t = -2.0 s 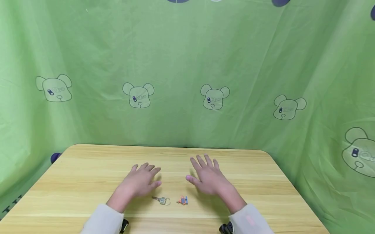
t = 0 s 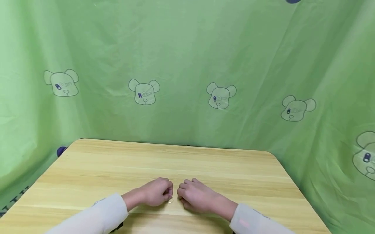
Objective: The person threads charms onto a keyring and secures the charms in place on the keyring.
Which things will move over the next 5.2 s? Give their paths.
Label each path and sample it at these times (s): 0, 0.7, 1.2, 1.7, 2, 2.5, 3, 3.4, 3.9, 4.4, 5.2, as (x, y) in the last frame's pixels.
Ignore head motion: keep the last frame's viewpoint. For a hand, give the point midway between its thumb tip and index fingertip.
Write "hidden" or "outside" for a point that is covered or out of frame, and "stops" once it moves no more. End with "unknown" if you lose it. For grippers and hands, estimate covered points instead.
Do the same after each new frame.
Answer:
metal key on a keyring: (169, 200) (166, 196) (165, 191) (166, 184) (166, 176) (169, 167) (174, 160) stops
left hand: (180, 195) (177, 190) (177, 185) (176, 177) (176, 171) (179, 160) (183, 154) stops
right hand: (192, 198) (190, 195) (188, 189) (190, 180) (190, 175) (190, 167) (191, 157) (192, 155) stops

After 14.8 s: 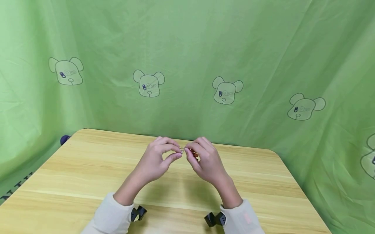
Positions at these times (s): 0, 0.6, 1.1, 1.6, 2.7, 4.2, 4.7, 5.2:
metal key on a keyring: (182, 150) (181, 150) (179, 151) (179, 151) (179, 152) (177, 152) (175, 152) (174, 158)
small orange and blue charm: (195, 154) (195, 154) (195, 154) (195, 154) (192, 155) (191, 154) (190, 155) (188, 159)
left hand: (191, 154) (189, 153) (189, 149) (189, 148) (188, 147) (186, 145) (184, 145) (182, 150)
right hand: (195, 149) (195, 149) (195, 149) (194, 150) (193, 151) (191, 152) (190, 154) (189, 160)

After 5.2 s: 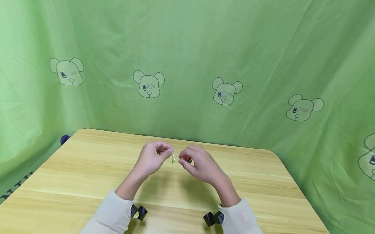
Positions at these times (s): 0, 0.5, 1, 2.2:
metal key on a keyring: (173, 158) (169, 169) (172, 180) (175, 187)
small orange and blue charm: (187, 159) (183, 168) (183, 176) (186, 181)
left hand: (182, 150) (178, 163) (180, 175) (182, 185)
right hand: (189, 160) (185, 171) (189, 182) (193, 188)

